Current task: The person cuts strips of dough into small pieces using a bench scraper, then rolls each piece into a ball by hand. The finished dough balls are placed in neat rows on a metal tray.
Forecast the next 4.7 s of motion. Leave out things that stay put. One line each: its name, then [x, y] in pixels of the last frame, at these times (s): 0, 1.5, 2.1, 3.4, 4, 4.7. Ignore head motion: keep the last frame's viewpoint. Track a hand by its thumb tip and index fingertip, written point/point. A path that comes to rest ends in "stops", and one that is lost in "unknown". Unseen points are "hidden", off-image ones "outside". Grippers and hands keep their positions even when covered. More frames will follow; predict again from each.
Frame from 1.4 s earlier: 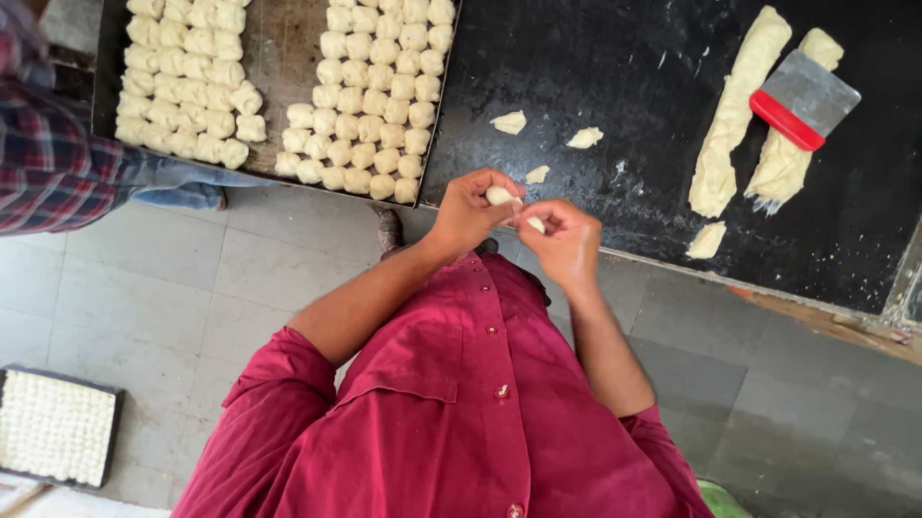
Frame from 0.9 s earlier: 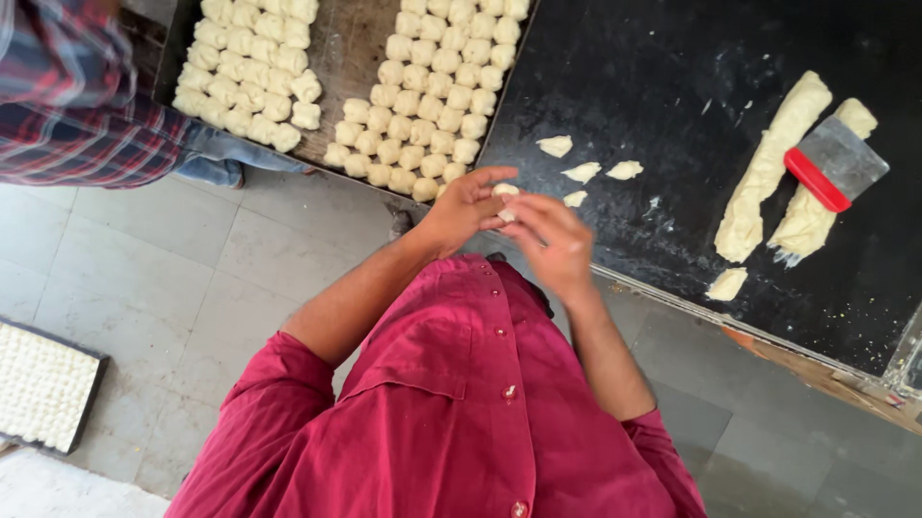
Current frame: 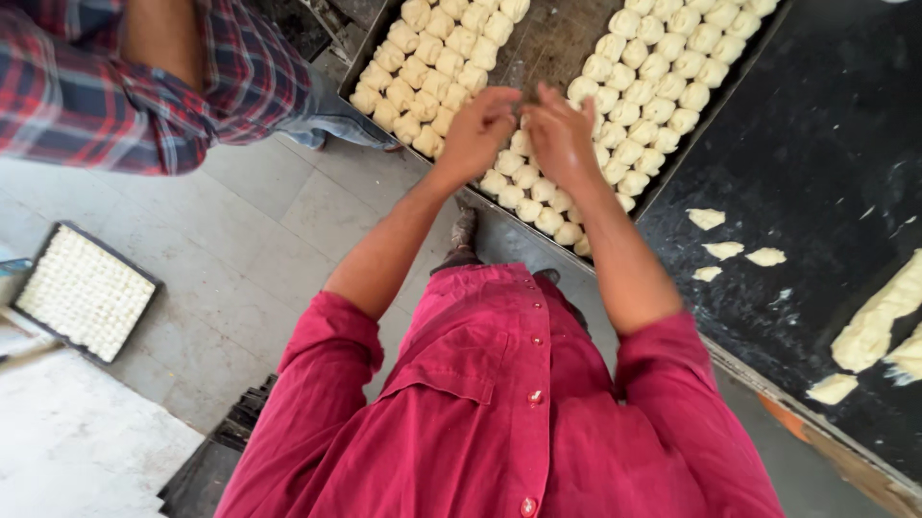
squarish dough piece: [833, 388] [678, 319] [680, 348] [658, 284] [526, 99] hidden
small dough piece: [766, 256] [766, 256] [766, 256] [766, 256] [766, 256] [733, 276]
left hand: [510, 123]/[513, 96] [615, 271]/[631, 268] [626, 300]/[646, 289] [614, 255]/[633, 241] [508, 137]/[513, 96] [561, 182]/[569, 142]
right hand: [539, 113]/[532, 97] [625, 297]/[640, 282] [650, 310]/[660, 304] [632, 270]/[644, 257] [539, 103]/[530, 83] [709, 267]/[723, 248]

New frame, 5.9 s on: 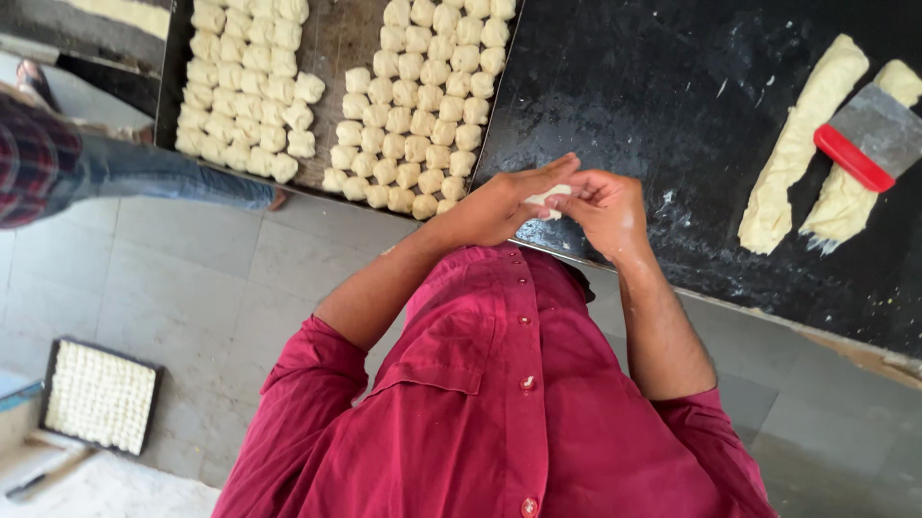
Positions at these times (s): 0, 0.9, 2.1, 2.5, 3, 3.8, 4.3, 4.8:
red-handled bench scraper: [870, 137] [870, 137] [870, 137] [870, 137] [870, 137] [870, 137] [870, 137] outside
small dough piece: [549, 199] [547, 187] [569, 146] [572, 162] [569, 147] [449, 46] hidden hidden
left hand: [545, 209]/[567, 158] [557, 189]/[564, 162] [566, 149]/[575, 125] [577, 166]/[590, 140] [570, 155]/[582, 132] [457, 67]/[453, 27] [576, 111]/[574, 49] [752, 193]/[779, 158]
right hand: [552, 194]/[552, 181] [573, 184]/[565, 166] [589, 169]/[594, 152] [673, 158]/[666, 142] [575, 168]/[574, 155] [543, 55]/[534, 23] [846, 153]/[861, 143] [872, 124]/[879, 104]

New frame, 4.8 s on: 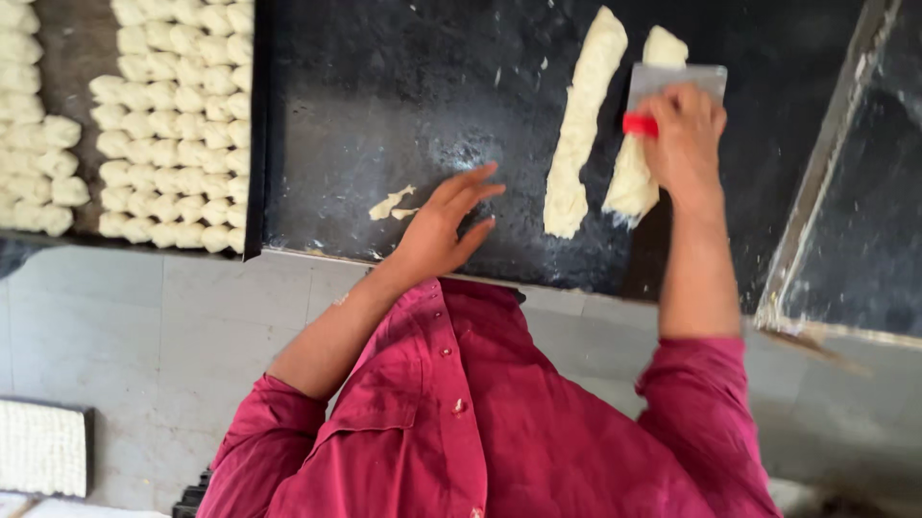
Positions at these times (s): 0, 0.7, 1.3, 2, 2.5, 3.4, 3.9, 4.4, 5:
red-handled bench scraper: [674, 92] [647, 91] [647, 91] hidden hidden [684, 108] [371, 250] [410, 260] [454, 260]
long dough strip: [581, 122] [546, 188] [431, 276] [443, 250] [436, 247] [463, 246] [448, 243] [417, 267] [375, 255]
left hand: [489, 228]/[498, 193] [546, 187]/[528, 136] [403, 267]/[408, 251] [387, 245]/[399, 211] [362, 237]/[356, 189] [355, 228]/[350, 182] [368, 223]/[369, 207] [357, 232]/[361, 208] [345, 240]/[346, 210]
right hand: [642, 128]/[638, 110] [578, 186]/[574, 152] [541, 253]/[553, 233] [431, 260]/[449, 218] [357, 272]/[367, 221] [688, 151]/[691, 136] [398, 234]/[396, 196] [433, 229]/[439, 207] [471, 235]/[483, 216]

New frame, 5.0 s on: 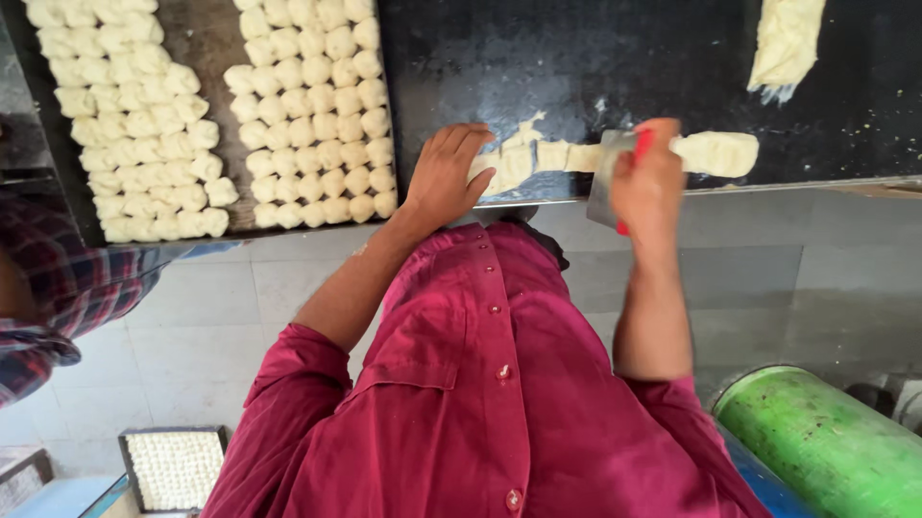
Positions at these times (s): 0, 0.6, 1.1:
red-handled bench scraper: [617, 178] [645, 195] [677, 199]
long dough strip: [594, 157] [533, 181] [514, 195]
right hand: [627, 150]/[645, 125] [649, 170]/[671, 149] [686, 171]/[719, 148]

